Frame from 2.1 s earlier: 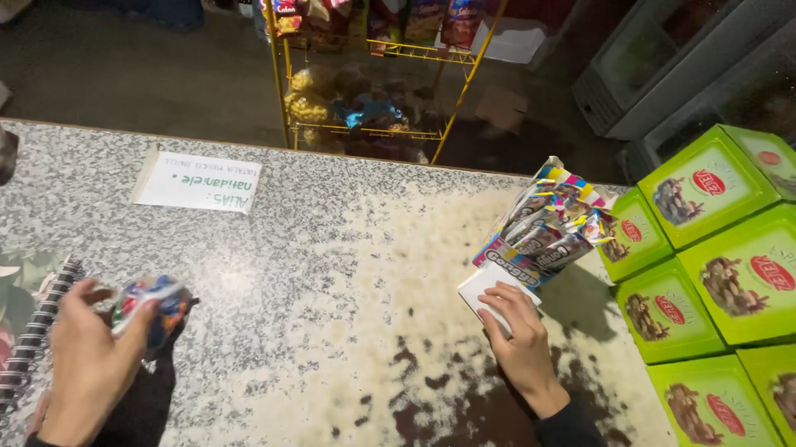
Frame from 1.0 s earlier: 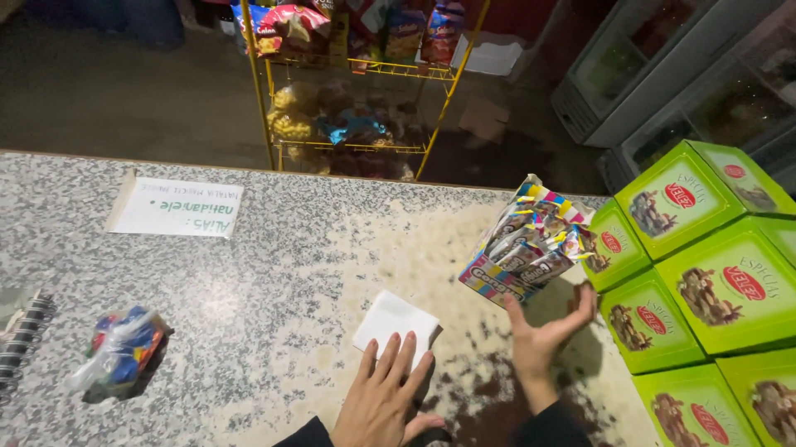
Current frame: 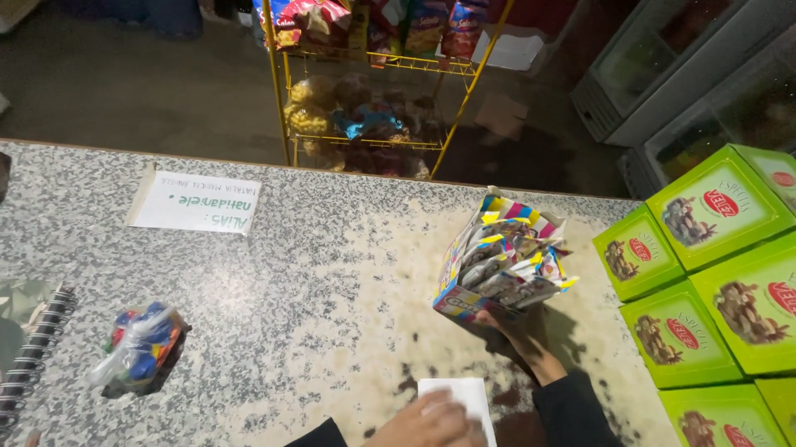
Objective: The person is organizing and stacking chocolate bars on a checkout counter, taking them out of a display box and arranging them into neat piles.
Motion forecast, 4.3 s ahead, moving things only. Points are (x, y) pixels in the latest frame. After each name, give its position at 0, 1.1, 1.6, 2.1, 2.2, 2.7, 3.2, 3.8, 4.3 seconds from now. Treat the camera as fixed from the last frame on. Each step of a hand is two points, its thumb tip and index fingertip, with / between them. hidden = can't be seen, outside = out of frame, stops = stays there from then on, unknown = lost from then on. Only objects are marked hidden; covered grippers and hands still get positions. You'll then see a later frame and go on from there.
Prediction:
folded white paper: (455, 416) (433, 413) stops
Gongys candy bar: hidden (494, 272) (570, 288) (488, 370) (466, 337) (330, 251) (336, 260) (341, 252) (350, 239)
left hand: (469, 440)/(479, 430) (396, 332)/(402, 319) (416, 335)/(413, 313) (435, 361)/(462, 320) (459, 384)/(475, 336) (352, 266)/(345, 254) (321, 251)/(326, 249) (298, 250)/(299, 236) (380, 293)/(359, 258)
right hand: (483, 314)/(519, 269) (507, 289)/(504, 265) (670, 301)/(684, 305) (542, 361)/(568, 324) (496, 302)/(513, 284) (350, 296)/(375, 246) (384, 269)/(381, 257) (389, 263)/(385, 262) (398, 261)/(389, 256)

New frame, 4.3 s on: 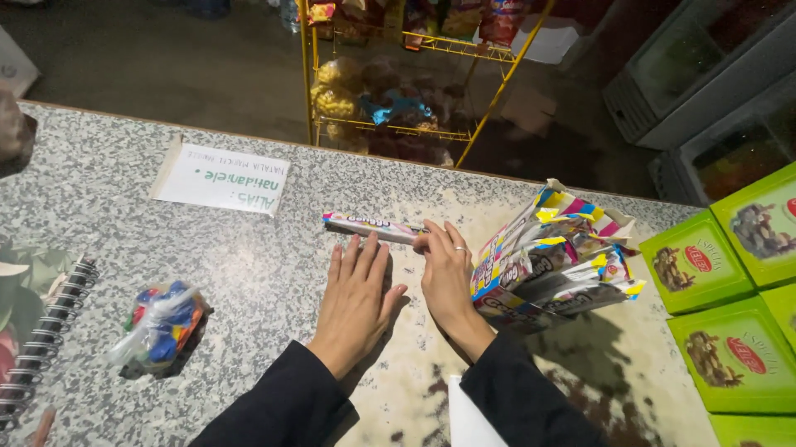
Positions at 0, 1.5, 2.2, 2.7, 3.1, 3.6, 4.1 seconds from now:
Gongys candy bar: hidden (675, 261) (418, 291) (369, 249) (362, 252) (378, 252) (377, 252)
left hand: (407, 287)/(386, 247) (402, 281)/(396, 267) (420, 307)/(412, 319) (393, 261)/(391, 254) (368, 245)/(366, 244) (328, 230)/(341, 250) (305, 230)/(322, 227)
right hand: (426, 254)/(416, 248) (707, 256)/(740, 243) (450, 246)/(449, 233) (383, 293)/(409, 238) (404, 282)/(395, 259) (424, 273)/(414, 255) (416, 264)/(412, 255)

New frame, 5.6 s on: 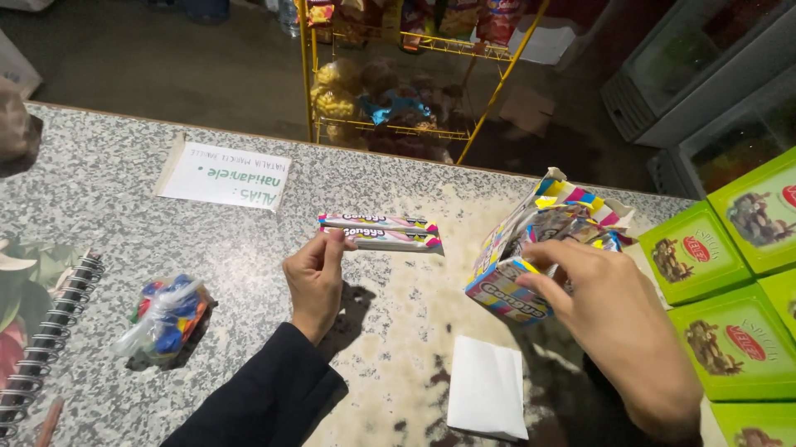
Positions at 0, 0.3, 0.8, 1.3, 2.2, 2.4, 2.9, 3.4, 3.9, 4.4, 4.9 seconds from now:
Gongys candy bar: hidden (545, 246) (482, 279) (389, 258) (368, 241) (371, 246) (381, 243) (376, 263) (377, 244) stops
left hand: (339, 235)/(355, 249) (362, 251)/(366, 266) (390, 288)/(396, 271) (397, 280)/(390, 265) (336, 228)/(344, 248) (333, 222)/(346, 249) (342, 227)/(348, 225) (315, 219)/(320, 216) (318, 220)/(324, 221) (378, 256)/(375, 274) (375, 255)/(372, 280)
right hand: (518, 282)/(526, 261) (581, 234)/(584, 227) (559, 221)/(563, 219) (414, 243)/(422, 211) (403, 263)/(393, 241) (408, 262)/(401, 238) (415, 259)/(413, 245) (403, 273)/(401, 262) (397, 267)/(386, 261) (474, 245)/(462, 226) (510, 266)/(511, 247)

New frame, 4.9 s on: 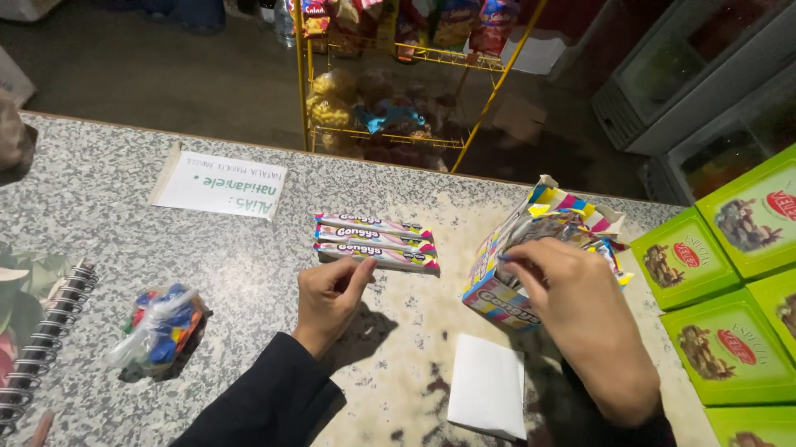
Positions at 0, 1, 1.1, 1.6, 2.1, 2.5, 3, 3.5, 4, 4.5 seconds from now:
Gongys candy bar: (510, 264) (427, 286) (424, 280) (358, 257) (365, 257) (373, 257) (377, 284) (373, 265) (380, 263) (385, 266)
left hand: (371, 262)/(368, 287) (403, 309)/(404, 289) (407, 311)/(407, 288) (386, 269)/(374, 269) (359, 251)/(363, 252) (324, 239)/(360, 244) (294, 234)/(310, 239) (300, 236)/(321, 244) (339, 248)/(352, 269) (366, 263)/(366, 286)
right hand: (505, 272)/(506, 254) (458, 239)/(453, 233) (449, 240)/(444, 232) (384, 292)/(399, 242) (406, 279)/(399, 259) (415, 273)/(411, 258) (417, 286)/(412, 278) (406, 275)/(401, 269) (405, 269)/(402, 253) (538, 220)/(540, 190)

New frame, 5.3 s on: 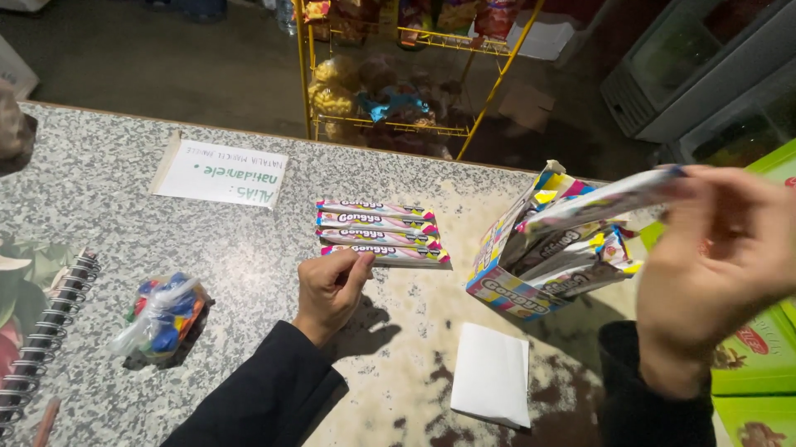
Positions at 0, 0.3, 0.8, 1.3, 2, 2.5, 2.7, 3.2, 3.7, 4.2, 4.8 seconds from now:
Gongys candy bar: (599, 201) (627, 232) (426, 266) (368, 233) (371, 237) (379, 242) (384, 275) (376, 267) (375, 264) (383, 264) (383, 264)
left hand: (368, 256)/(365, 283) (384, 265)/(382, 260) (418, 301)/(417, 280) (391, 259)/(385, 252) (351, 230)/(352, 256) (314, 228)/(345, 251) (285, 223)/(311, 226) (286, 224)/(308, 228) (293, 223)/(312, 230) (389, 279)/(385, 287) (402, 291)/(373, 310)
right hand: (695, 174)/(688, 175) (728, 269)/(720, 218) (468, 221)/(464, 216) (381, 285)/(397, 236) (413, 263)/(400, 239) (432, 259)/(423, 242) (440, 281)/(433, 268) (411, 279)/(411, 267) (405, 272)/(402, 265) (436, 247)/(431, 233) (559, 226)/(562, 212)

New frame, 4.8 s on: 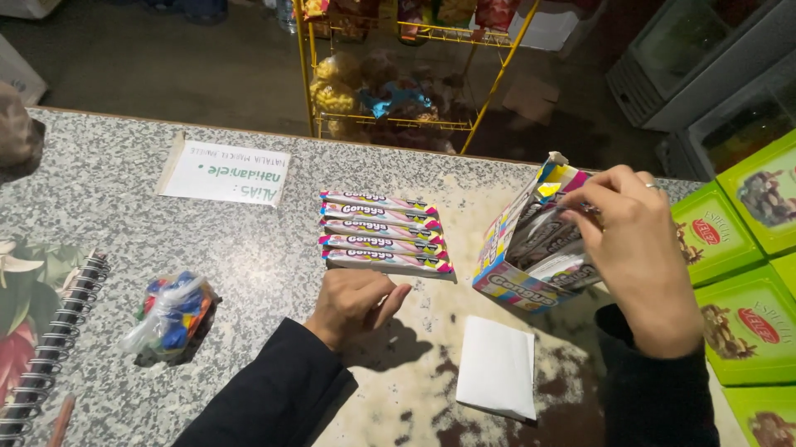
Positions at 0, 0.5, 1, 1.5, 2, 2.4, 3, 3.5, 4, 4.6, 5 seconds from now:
Gongys candy bar: (547, 227) (634, 207) (446, 269) (364, 222) (346, 256) (379, 241) (382, 239) (397, 251) (377, 284) (390, 278) (390, 278)
left hand: (405, 285)/(377, 305) (412, 299)/(393, 300) (425, 327)/(422, 285) (404, 266)/(387, 275) (406, 254)/(392, 255) (368, 232)/(363, 253) (344, 225)/(364, 254) (301, 219)/(325, 214) (285, 213)/(319, 218) (309, 218)/(336, 230) (367, 253)/(367, 257)
right hand: (563, 218)/(565, 204) (741, 176)/(714, 181) (487, 215)/(486, 209) (414, 257)/(418, 212) (404, 269)/(387, 246) (436, 253)/(421, 234) (436, 250)/(416, 235) (444, 259)/(437, 249) (420, 288)/(412, 283) (439, 265)/(432, 252) (551, 214)/(552, 179)

